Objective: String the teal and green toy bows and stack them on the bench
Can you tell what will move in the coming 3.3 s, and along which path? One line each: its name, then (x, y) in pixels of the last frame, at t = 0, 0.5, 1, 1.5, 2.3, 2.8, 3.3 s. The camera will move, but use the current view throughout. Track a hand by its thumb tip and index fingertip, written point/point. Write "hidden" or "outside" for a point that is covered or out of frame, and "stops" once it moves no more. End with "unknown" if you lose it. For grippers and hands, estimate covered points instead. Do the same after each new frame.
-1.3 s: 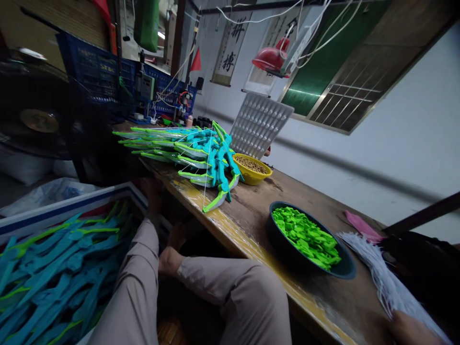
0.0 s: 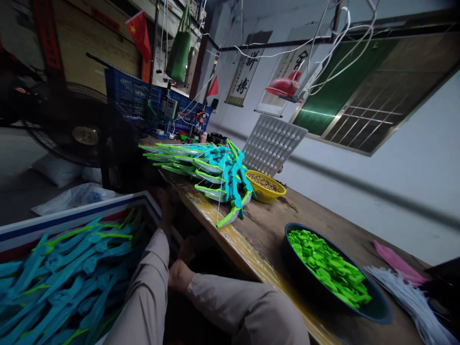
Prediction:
teal and green toy bow: hidden hidden outside outside outside (247, 328) (264, 307)
white bow string: hidden hidden outside outside outside (270, 277) (270, 276)

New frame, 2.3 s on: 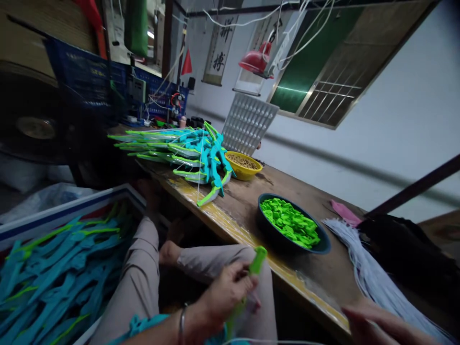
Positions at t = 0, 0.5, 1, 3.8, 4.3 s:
teal and green toy bow: (183, 329) (213, 272) (228, 255) (29, 342) (3, 340)
white bow string: (262, 340) (231, 233) (233, 233) (57, 295) (21, 327)
left hand: (266, 281)/(262, 274) (229, 235)/(231, 234) (241, 238)/(242, 232) (23, 305)/(40, 309) outside/(6, 331)

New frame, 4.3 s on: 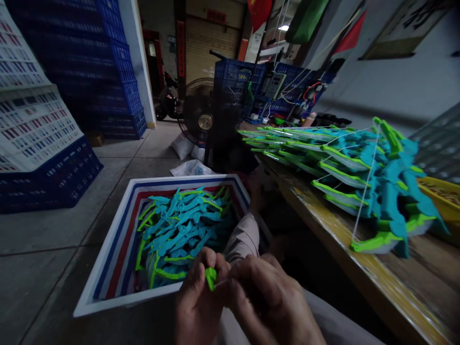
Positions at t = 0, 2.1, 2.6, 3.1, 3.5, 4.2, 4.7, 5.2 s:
teal and green toy bow: (211, 281) hidden hidden (258, 308) (263, 319) stops
white bow string: (221, 283) hidden hidden (272, 291) (275, 288) (277, 285) (278, 291) (275, 292)

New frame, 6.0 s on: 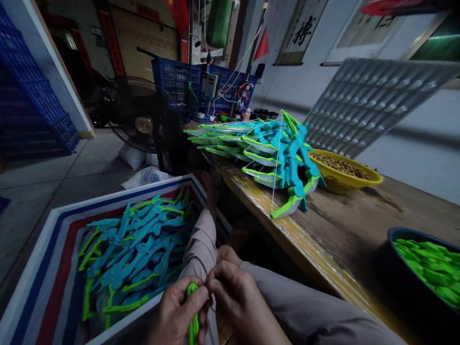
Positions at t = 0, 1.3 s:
left hand: (208, 284)/(206, 299) (201, 291)/(203, 299)
right hand: (208, 279)/(213, 292) (219, 292)/(217, 306)

